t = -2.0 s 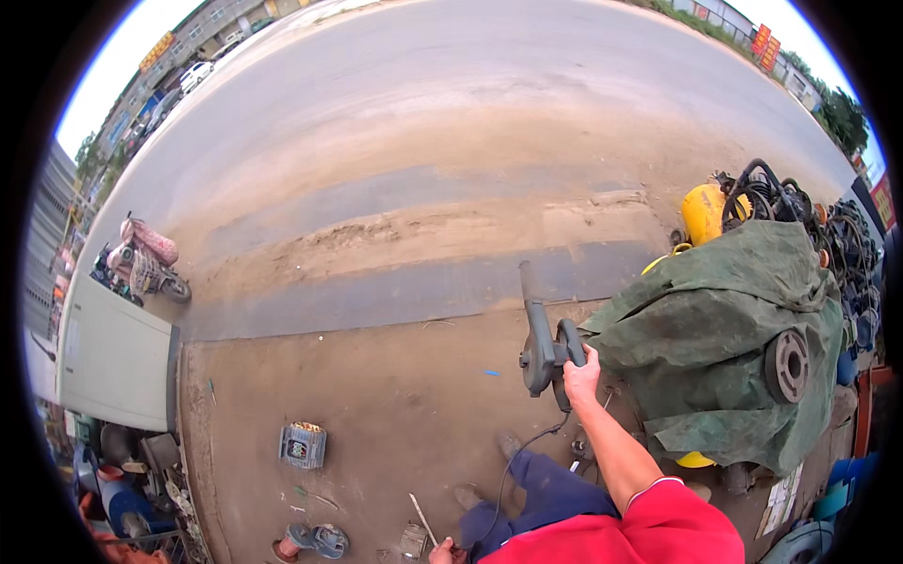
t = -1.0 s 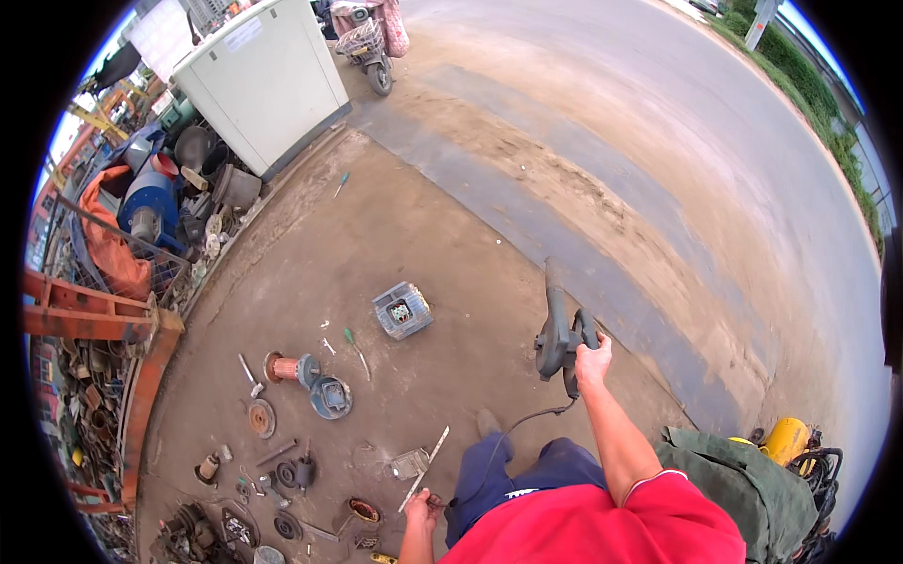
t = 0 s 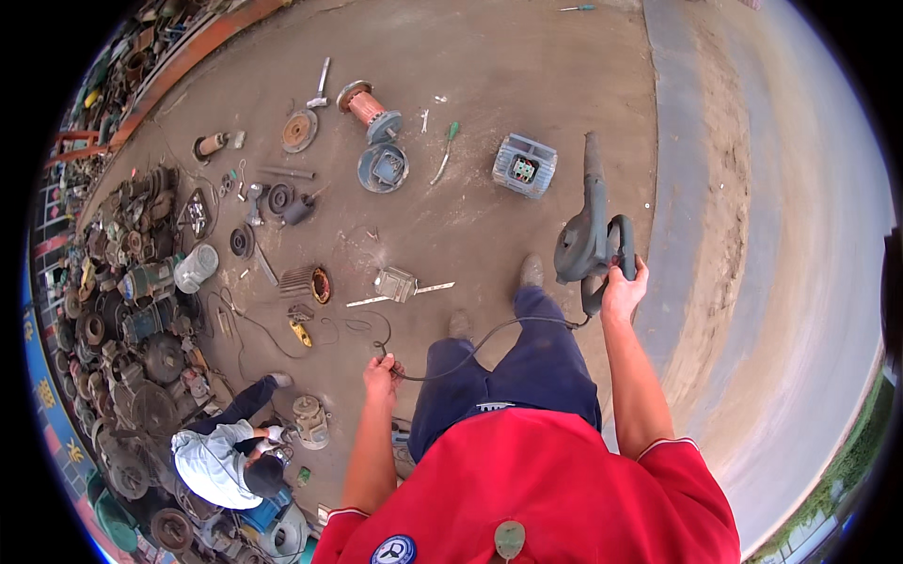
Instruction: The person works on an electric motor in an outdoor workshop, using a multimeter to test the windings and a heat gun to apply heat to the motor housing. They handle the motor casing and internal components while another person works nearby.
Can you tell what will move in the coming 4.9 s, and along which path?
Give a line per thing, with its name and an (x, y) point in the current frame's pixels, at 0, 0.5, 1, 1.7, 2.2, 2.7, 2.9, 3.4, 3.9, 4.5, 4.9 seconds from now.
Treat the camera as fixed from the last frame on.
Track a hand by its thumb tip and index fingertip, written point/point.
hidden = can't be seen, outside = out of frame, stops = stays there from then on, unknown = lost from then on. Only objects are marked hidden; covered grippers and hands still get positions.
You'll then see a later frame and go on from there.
dark green electric blower: (587, 243) (457, 374) (431, 351) (481, 278) (426, 289) (350, 212) (348, 159) (403, 89) (475, 58) (365, 68) (308, 203)
black blower power cord: (430, 376) (367, 424) (347, 434) (373, 413) (379, 416) (346, 366) (324, 336) (306, 280) (340, 234) (347, 251) (356, 332)
left hand: (389, 354)/(388, 360) (327, 383)/(327, 388) (312, 400)/(313, 405) (332, 387)/(334, 392) (329, 394)/(333, 398) (307, 348)/(310, 351) (291, 313)/(293, 317) (282, 262)/(282, 266) (307, 235)/(309, 239) (311, 267)/(314, 268) (317, 346)/(321, 347)
right hand: (612, 264)/(629, 257) (477, 381)/(491, 368) (449, 367)/(468, 353) (504, 285)/(523, 272) (448, 283)/(458, 262) (370, 207)/(382, 183) (368, 151)/(384, 131) (425, 82)/(449, 76) (489, 57)/(511, 54) (377, 48)/(390, 36) (310, 177)/(310, 165)

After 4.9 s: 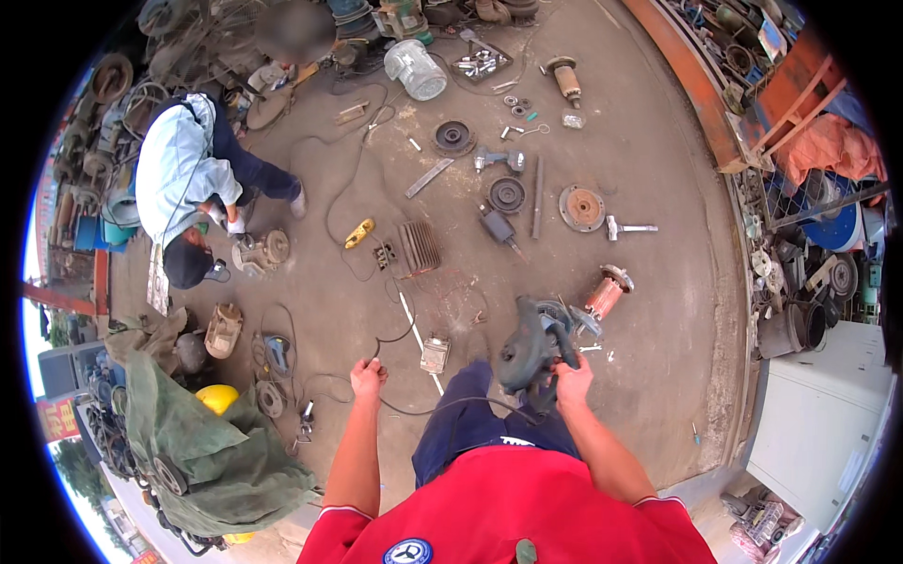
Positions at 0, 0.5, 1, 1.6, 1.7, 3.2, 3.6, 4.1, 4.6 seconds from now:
dark green electric blower: (531, 352) (449, 297) (424, 246) (474, 235) (478, 234) (490, 294) (457, 249) (454, 181) (410, 100)
black blower power cord: (409, 412) (377, 435) (398, 431) (398, 412) (397, 413) (402, 421) (366, 400) (339, 313) (314, 185)
left hand: (378, 359)/(378, 364) (344, 400)/(346, 406) (366, 409)/(368, 413) (374, 383)/(375, 387) (373, 382)/(375, 386) (356, 393)/(360, 398) (318, 377)/(322, 380) (288, 284)/(291, 286) (286, 149)/(287, 152)
right hand: (559, 364)/(569, 350) (466, 305)/(486, 286) (444, 252)/(461, 233) (491, 246)/(509, 231) (494, 245)/(513, 230) (520, 291)/(533, 280) (487, 254)/(502, 240) (487, 189)/(498, 179) (433, 104)/(444, 98)

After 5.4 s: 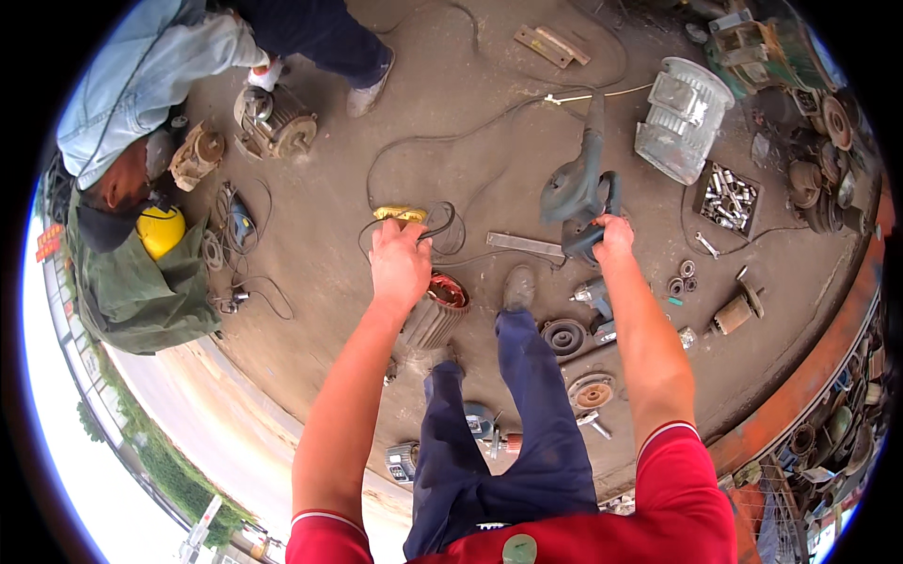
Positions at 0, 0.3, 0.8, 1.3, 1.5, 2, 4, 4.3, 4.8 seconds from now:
dark green electric blower: (578, 190) (558, 159) (550, 173) stops
black blower power cord: (446, 223) (462, 201) (439, 224) (439, 224) (439, 224) (439, 224) (439, 224) hidden hidden
left hand: (425, 242)/(424, 234) (447, 225)/(447, 217) (501, 321)/(478, 287) (407, 412)/(437, 398) (365, 464)/(392, 449) (519, 491)/(524, 490) (391, 487)/(397, 481) (408, 460)/(412, 454) (434, 448)/(439, 443)
right hand: (602, 217)/(608, 213) (579, 184)/(598, 177) (540, 281)/(530, 281) (370, 473)/(365, 444) (413, 423)/(413, 403) (412, 326)/(419, 306) (240, 555)/(210, 554) (372, 412)/(354, 388) (388, 373)/(365, 357)

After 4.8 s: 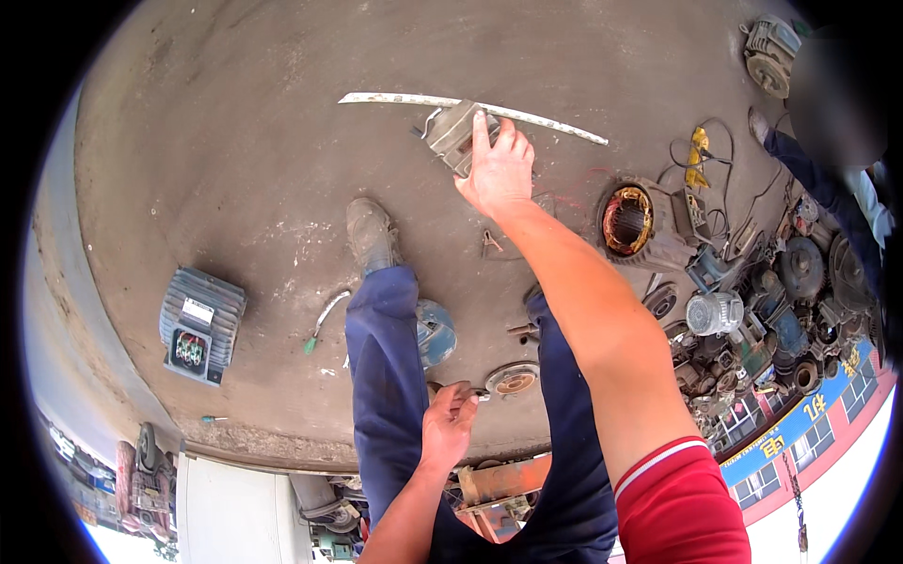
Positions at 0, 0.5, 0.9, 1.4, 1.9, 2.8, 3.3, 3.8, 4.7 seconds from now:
gray hand-crank insulation tester: (463, 138) (417, 314) (505, 525) outside hidden hidden hidden hidden hidden
red test lead: hidden hidden hidden hidden (239, 323) (140, 442) (135, 476) (235, 496) (171, 456)
left hand: (474, 398)/(467, 387) (428, 366)/(452, 350) (366, 295)/(493, 280) (206, 463)/(334, 392) unknown
right hand: (461, 177)/(486, 115) (436, 389)/(472, 275) (540, 539)/(551, 557) unknown

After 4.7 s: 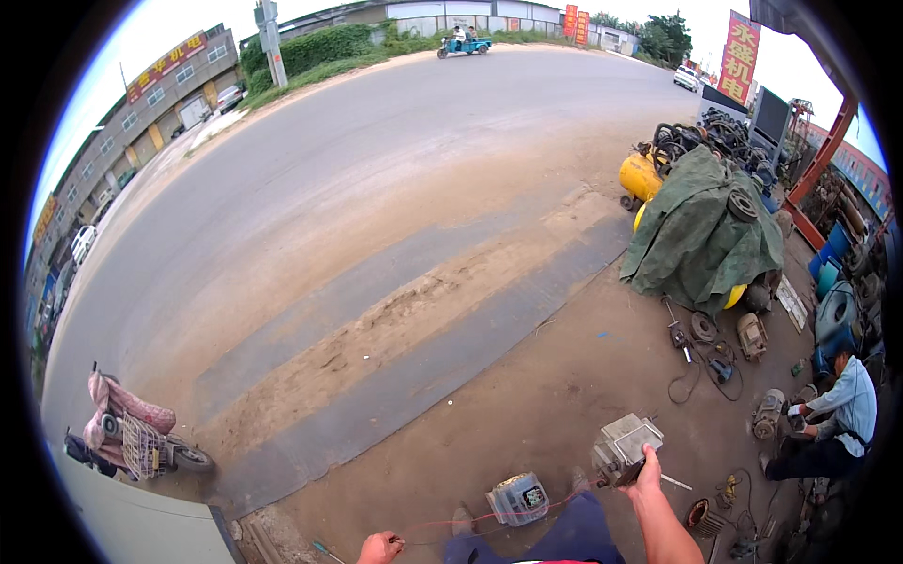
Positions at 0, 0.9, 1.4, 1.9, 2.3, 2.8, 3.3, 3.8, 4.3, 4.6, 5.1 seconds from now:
gray hand-crank insulation tester: (626, 447) outside hidden hidden hidden hidden hidden hidden hidden hidden (468, 562)
left hand: (404, 543)/(399, 540) outside/(347, 561) outside/(335, 563) outside outside outside outside outside outside outside outside
right hand: (643, 447)/(631, 448) outside outside (499, 538)/(484, 535) (485, 523)/(472, 521) (502, 530)/(489, 530) (499, 536)/(494, 532) (488, 541)/(485, 535) (453, 516)/(448, 514) (446, 514)/(441, 513) (490, 550)/(478, 546)

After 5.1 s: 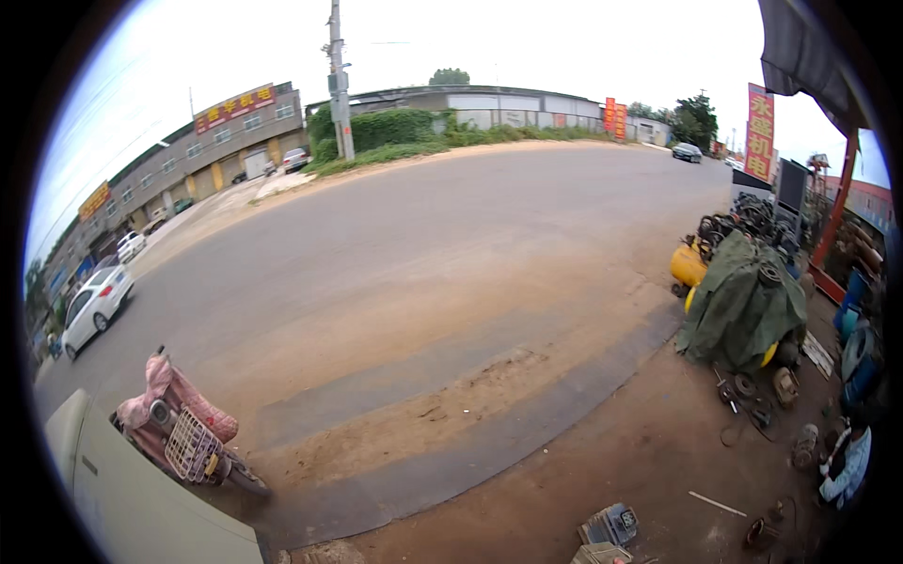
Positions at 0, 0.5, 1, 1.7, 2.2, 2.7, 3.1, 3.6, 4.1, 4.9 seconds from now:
gray hand-crank insulation tester: (602, 556) outside outside outside outside outside stops
copper alligator clip with black lead: hidden hidden hidden (595, 528) (595, 554) (604, 560) (599, 554) (612, 555) (612, 546) (619, 548)
red test lead: hidden hidden outside (594, 563) outside outside outside outside outside (594, 545)
left hand: outside outside (478, 546)/(480, 547) (582, 538)/(586, 542) (580, 560)/(586, 563) (584, 563)/outside (581, 561)/outside (577, 558)/(584, 563) (575, 560)/(582, 563) outside
right hand: (613, 549)/(600, 550) outside outside outside outside outside (597, 555)/(593, 553) (610, 557)/(612, 558) (614, 551)/(615, 552) (594, 547)/(586, 547)

